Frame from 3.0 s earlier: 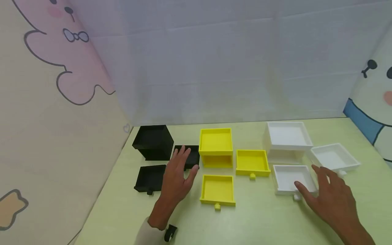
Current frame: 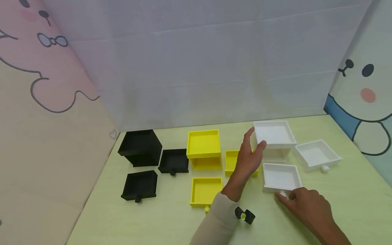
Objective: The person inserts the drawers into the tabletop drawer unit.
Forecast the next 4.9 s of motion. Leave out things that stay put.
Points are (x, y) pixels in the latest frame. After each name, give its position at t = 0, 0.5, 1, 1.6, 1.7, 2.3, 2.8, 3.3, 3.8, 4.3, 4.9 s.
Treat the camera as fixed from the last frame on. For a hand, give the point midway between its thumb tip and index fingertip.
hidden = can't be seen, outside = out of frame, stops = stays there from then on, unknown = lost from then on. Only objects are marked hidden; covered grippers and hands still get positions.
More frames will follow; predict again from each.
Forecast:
white drawer with knob: (282, 178) (281, 177) (280, 176) (279, 173) (278, 172) (277, 170) (278, 168) stops
right hand: (283, 203) (279, 198) (279, 193) (278, 190) (278, 188) (277, 186) (278, 184) (278, 183) stops

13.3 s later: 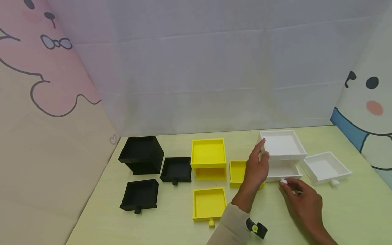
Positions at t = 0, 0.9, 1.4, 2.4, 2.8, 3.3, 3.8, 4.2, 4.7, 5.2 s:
right hand: (281, 183) (281, 182) (281, 181) (280, 178) (280, 177) (280, 176) (279, 174) stops

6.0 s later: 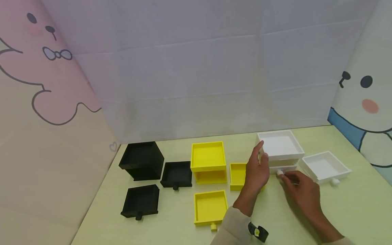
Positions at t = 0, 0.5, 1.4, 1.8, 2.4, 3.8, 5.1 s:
right hand: (282, 175) (321, 173) (328, 180) (324, 181) (326, 179) (322, 180) (328, 181)

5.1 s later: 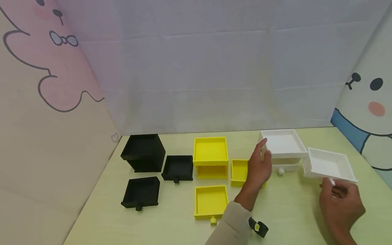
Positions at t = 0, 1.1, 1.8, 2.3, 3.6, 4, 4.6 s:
white drawer with knob: (330, 165) (333, 170) (324, 175) (313, 175) (295, 174) (293, 173) (292, 172)
right hand: (331, 181) (334, 187) (326, 193) (317, 193) (301, 192) (297, 190) (294, 189)

